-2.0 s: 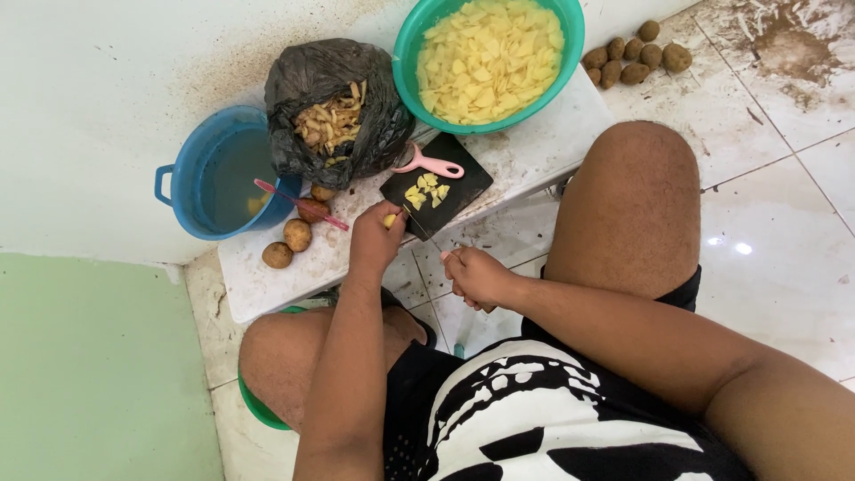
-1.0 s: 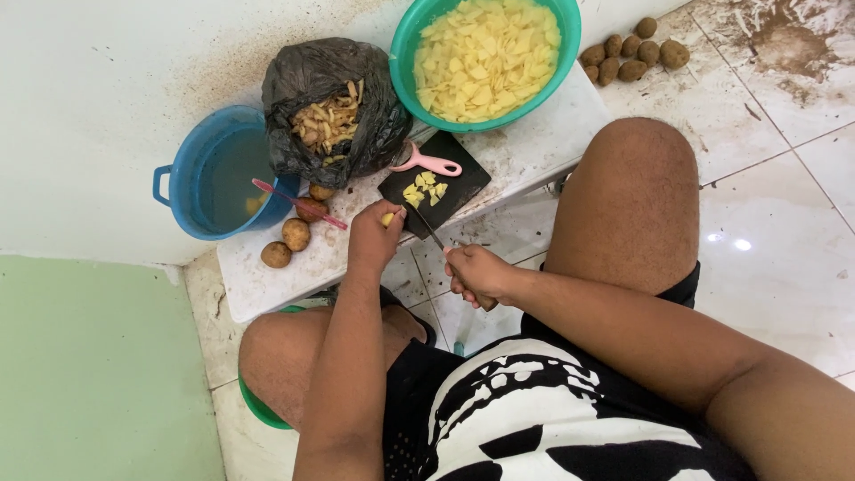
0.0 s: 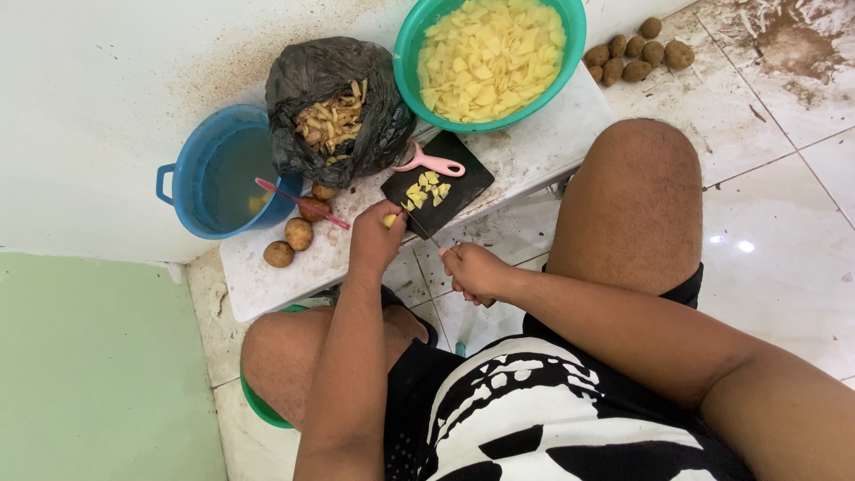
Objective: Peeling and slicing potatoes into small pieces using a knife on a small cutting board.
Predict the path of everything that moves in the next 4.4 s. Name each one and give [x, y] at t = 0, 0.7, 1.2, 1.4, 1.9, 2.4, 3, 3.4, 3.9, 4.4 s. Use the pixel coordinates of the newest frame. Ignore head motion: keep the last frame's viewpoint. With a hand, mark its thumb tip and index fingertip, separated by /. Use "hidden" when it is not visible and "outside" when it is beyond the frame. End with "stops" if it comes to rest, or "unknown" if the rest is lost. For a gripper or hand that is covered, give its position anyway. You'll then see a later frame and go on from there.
kitchen knife: [441, 250] [446, 251] [444, 253] [444, 254] [441, 249] [445, 252] [445, 253] [447, 252] [470, 234] [467, 236]
left hand: [402, 216]/[404, 217] [403, 218]/[401, 217] [399, 219]/[401, 218] [400, 219]/[402, 219] [403, 220]/[401, 218] [401, 216]/[401, 217] [398, 218]/[399, 218] [400, 216]/[400, 216] [404, 201]/[400, 184] [414, 213]/[423, 191]
right hand: [446, 253]/[448, 275] [458, 257]/[454, 276] [451, 258]/[451, 279] [449, 255]/[451, 279] [449, 253]/[450, 275] [453, 259]/[452, 278] [452, 257]/[452, 279] [449, 256]/[452, 277] [468, 238]/[478, 257] [464, 241]/[477, 245]

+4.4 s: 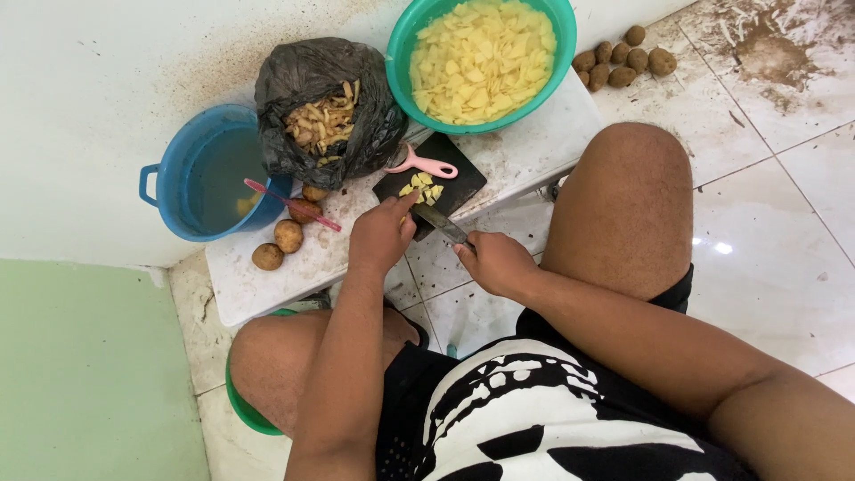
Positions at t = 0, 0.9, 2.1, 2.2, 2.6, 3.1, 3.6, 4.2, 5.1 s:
kitchen knife: [461, 239] [452, 239] [445, 254] [443, 255] [445, 257] [443, 257] [440, 252] [436, 256] [434, 255]
peeled potato piece: [378, 210] [365, 201] [395, 208] [392, 209] [395, 205] [397, 213] stops
left hand: [408, 216]/[417, 194] [364, 207]/[368, 189] [388, 211]/[391, 198] [379, 209]/[374, 193] [379, 214]/[385, 191] [386, 217]/[389, 203] [397, 218]/[395, 206] stops
right hand: [458, 244]/[470, 248] [454, 246]/[457, 265] [452, 261]/[449, 282] [451, 263]/[450, 284] [452, 263]/[451, 283] [452, 265]/[448, 285] [446, 252]/[447, 279] [445, 259]/[443, 284] [438, 256]/[440, 281]

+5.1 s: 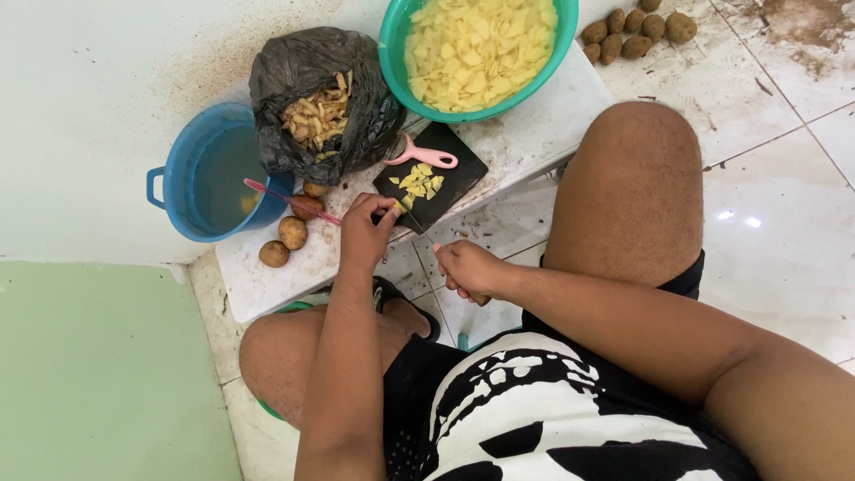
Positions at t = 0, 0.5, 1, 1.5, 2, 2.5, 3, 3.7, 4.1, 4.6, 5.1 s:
kitchen knife: [436, 247] [438, 247] [437, 248] [438, 248] [445, 250] [440, 246] [442, 245] [443, 236] [453, 240] [444, 242] [442, 247]
left hand: [398, 211]/[392, 203] [393, 207]/[393, 201] [394, 208]/[392, 202] [393, 208]/[392, 204] [393, 208]/[392, 204] [394, 208]/[392, 204] [394, 210]/[392, 205] [395, 202]/[401, 187] [408, 195]/[405, 184] [402, 207]/[392, 201] [399, 207]/[395, 201]
right hand: [440, 248]/[443, 273] [445, 250]/[449, 275] [443, 250]/[446, 277] [441, 248]/[444, 273] [454, 256]/[461, 282] [446, 248]/[448, 275] [449, 246]/[453, 272] [449, 241]/[453, 266] [448, 242]/[462, 258] [453, 249]/[449, 269] [454, 253]/[449, 274]

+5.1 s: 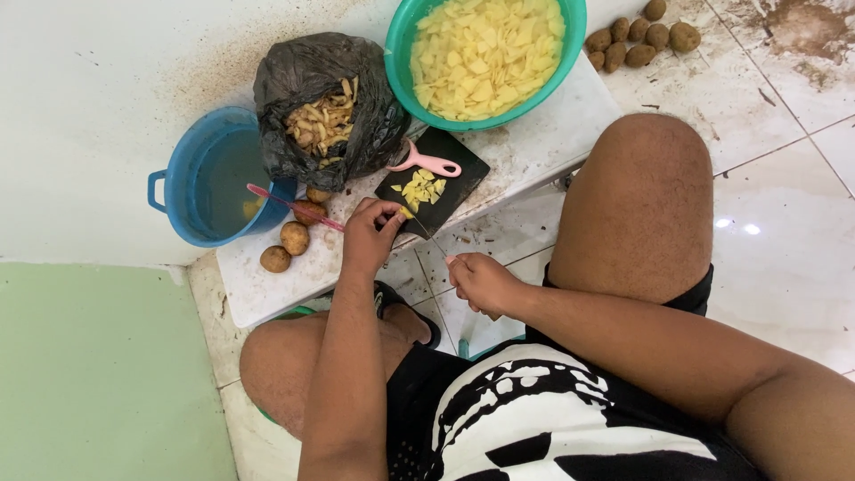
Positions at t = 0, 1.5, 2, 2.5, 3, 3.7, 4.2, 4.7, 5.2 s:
left hand: [403, 215]/[399, 209] [402, 216]/[397, 211] [401, 215]/[396, 212] [407, 220]/[398, 213] [403, 221]/[394, 212] [402, 223]/[399, 207] [404, 225]/[398, 227] stops

